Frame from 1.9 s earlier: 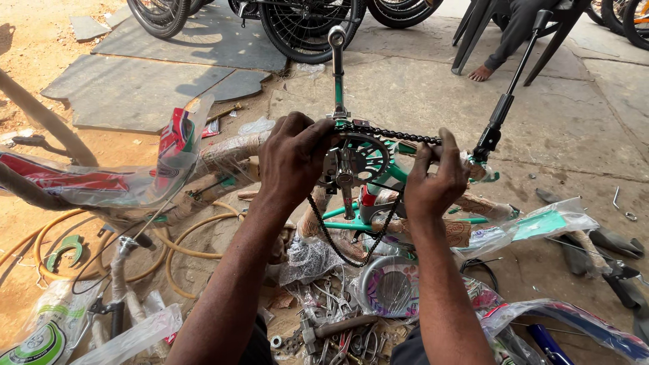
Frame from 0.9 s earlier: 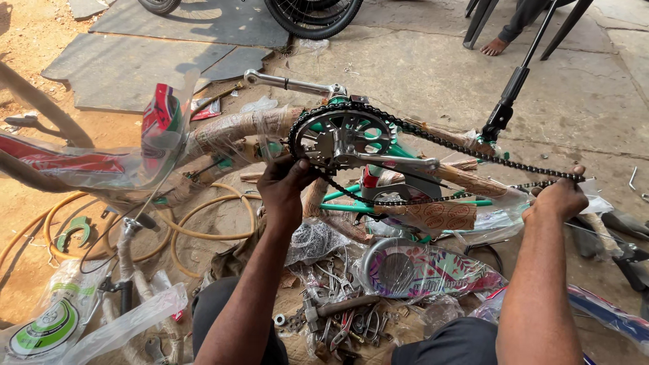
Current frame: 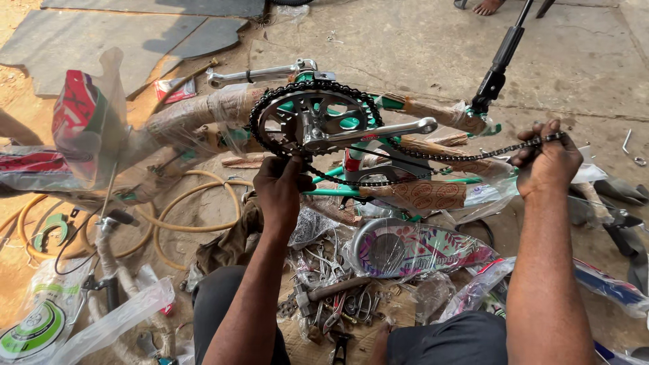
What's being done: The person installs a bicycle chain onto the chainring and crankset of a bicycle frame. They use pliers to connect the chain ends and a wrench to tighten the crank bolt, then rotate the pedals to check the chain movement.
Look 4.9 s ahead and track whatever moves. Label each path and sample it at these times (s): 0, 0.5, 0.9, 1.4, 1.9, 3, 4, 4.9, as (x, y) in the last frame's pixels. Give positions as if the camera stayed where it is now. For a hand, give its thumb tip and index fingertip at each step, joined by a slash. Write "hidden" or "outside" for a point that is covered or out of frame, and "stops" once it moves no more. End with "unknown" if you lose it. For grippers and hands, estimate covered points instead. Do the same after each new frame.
black bicycle chain: (431, 156) (421, 151) (446, 111) (439, 113) (409, 128) (359, 134) (349, 134) (386, 137)
wrapped teal bicycle frame: (274, 137) (274, 137) (274, 137) (274, 137) (288, 142) (282, 139) (279, 133) (278, 135)
left hand: (296, 158)/(298, 164) (295, 156)/(307, 163) (308, 162)/(304, 165) (301, 160)/(299, 159) (358, 209)/(351, 204) (366, 206)/(366, 200) (359, 204)/(363, 200) (348, 198)/(352, 191)
right hand: (557, 118)/(543, 130) (576, 124)/(551, 136) (604, 132)/(583, 131) (604, 123)/(573, 134) (518, 161)/(527, 154) (507, 129)/(516, 126) (503, 130)/(508, 123) (518, 135)/(526, 127)

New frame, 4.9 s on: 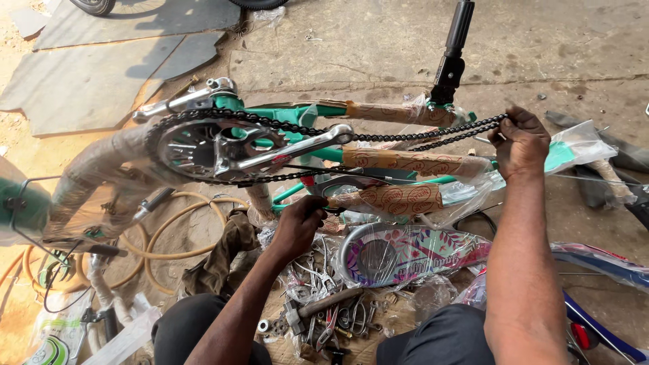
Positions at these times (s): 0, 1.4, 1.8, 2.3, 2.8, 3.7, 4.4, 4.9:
black bicycle chain: (360, 137) (315, 106) (313, 106) (341, 109) (343, 92) (343, 92) (272, 180) (248, 152)
wrapped teal bicycle frame: (238, 152) (238, 164) (235, 166) (240, 147) (225, 152) (100, 164) (106, 178) (119, 169)
left hand: (320, 210)/(325, 202) (340, 213)/(334, 193) (327, 206)/(322, 190) (258, 195)/(249, 187) (169, 170)/(194, 160) (37, 173)/(60, 146) (205, 201)/(199, 197) (361, 184)/(362, 162)
right hand: (504, 118)/(511, 108) (419, 143)/(417, 133) (412, 135)/(420, 128) (419, 126)/(418, 125) (384, 168)/(391, 134) (257, 175)/(263, 158) (373, 164)/(371, 144) (411, 156)/(410, 149)

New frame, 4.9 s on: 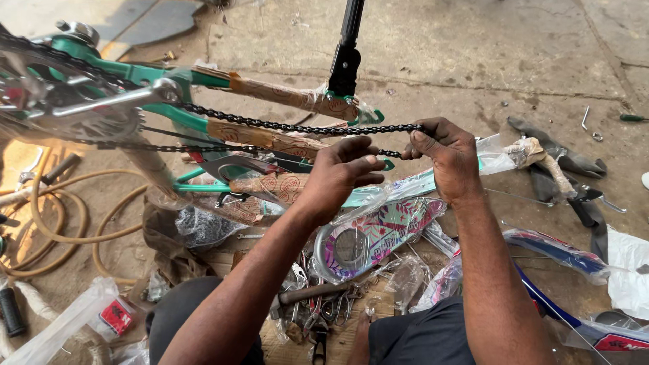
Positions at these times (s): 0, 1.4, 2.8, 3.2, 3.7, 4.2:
black bicycle chain: (248, 122) (221, 96) (218, 108) (220, 101) (220, 103) (227, 105)
wrapped teal bicycle frame: (122, 117) (150, 128) (163, 124) (153, 124) (184, 125) (184, 125)
left hand: (372, 158)/(368, 139) (370, 199)/(370, 187) (372, 189)/(376, 182) (365, 189)/(369, 181) (374, 168)/(377, 160) (371, 111)/(369, 118)
right hand: (419, 134)/(416, 129) (388, 125)/(386, 116) (391, 117)/(386, 111) stops

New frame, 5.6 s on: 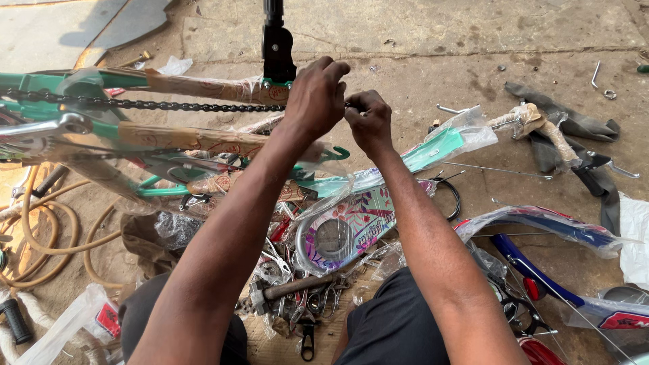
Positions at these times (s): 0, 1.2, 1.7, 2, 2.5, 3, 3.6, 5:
black bicycle chain: (177, 106) (200, 116) (210, 116) (217, 121) (219, 122) (192, 117) (190, 117) (216, 110)
wrapped teal bicycle frame: (76, 132) (76, 132) (76, 132) (76, 132) (76, 132) (76, 132) (34, 149) (41, 153)
left hand: (345, 85)/(345, 74) (332, 157)/(336, 152) (356, 154)/(363, 151) (355, 158)/(361, 156) (360, 155)/(364, 155) (361, 155)/(368, 153) (319, 168)/(322, 165) (318, 174)/(321, 165)
right hand: (347, 99)/(345, 97) (367, 152)/(364, 148) (368, 154)/(364, 148) (368, 156)/(363, 150) (369, 156)/(363, 148) (358, 157)/(353, 145) (366, 91)/(365, 91) (363, 120)/(367, 110)

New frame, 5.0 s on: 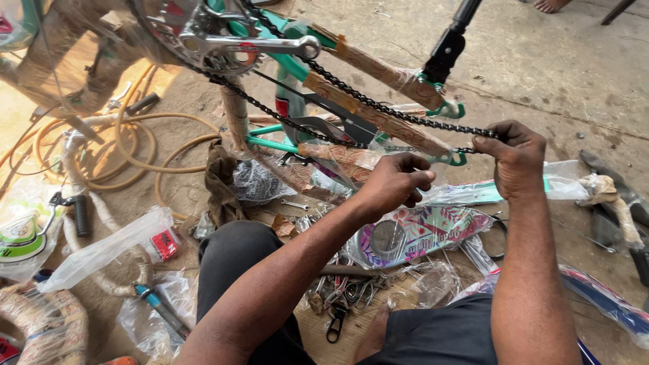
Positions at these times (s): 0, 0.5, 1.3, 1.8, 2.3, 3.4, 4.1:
black bicycle chain: (345, 88) (344, 82) (423, 126) (437, 133) (440, 137) (452, 147) (440, 91)
wrapped teal bicycle frame: (223, 76) (236, 77) (252, 118) (251, 126) (265, 116) stops
left hand: (430, 173)/(427, 167) (425, 176)/(426, 172) (424, 164)/(425, 162) (426, 164)/(427, 163) (331, 268)/(327, 264) (311, 258)/(312, 237) (398, 231)/(394, 220)
right hand: (480, 140)/(487, 131) (491, 137)/(491, 123) (469, 155)/(474, 143) (461, 160)/(467, 145) (461, 162)/(467, 148) (460, 164)/(464, 152) (497, 122)/(496, 121)

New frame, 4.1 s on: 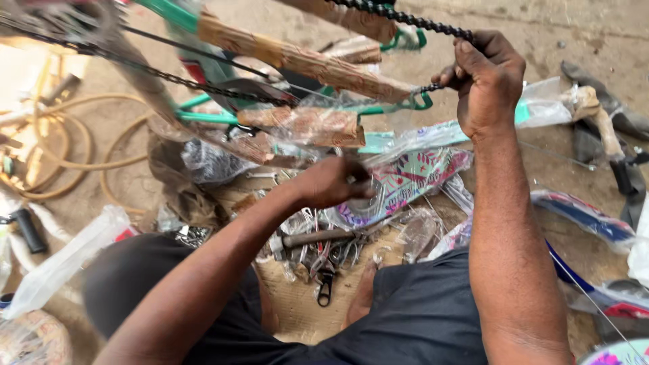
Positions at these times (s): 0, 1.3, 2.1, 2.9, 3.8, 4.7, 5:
black bicycle chain: (390, 15) (295, 36) (266, 22) outside outside outside outside
wrapped teal bicycle frame: (132, 66) (110, 34) (116, 37) stops
left hand: (368, 191)/(364, 178) (424, 98)/(410, 54) (426, 73)/(423, 51) (413, 95)/(412, 64) (408, 141)/(408, 128) (422, 101)/(410, 64) (421, 83)/(405, 56)
right hand: (462, 46)/(462, 44) (468, 48)/(470, 40) (429, 77)/(429, 66) (481, 36)/(487, 17) outside (476, 28)/(487, 12) (445, 55)/(452, 37)

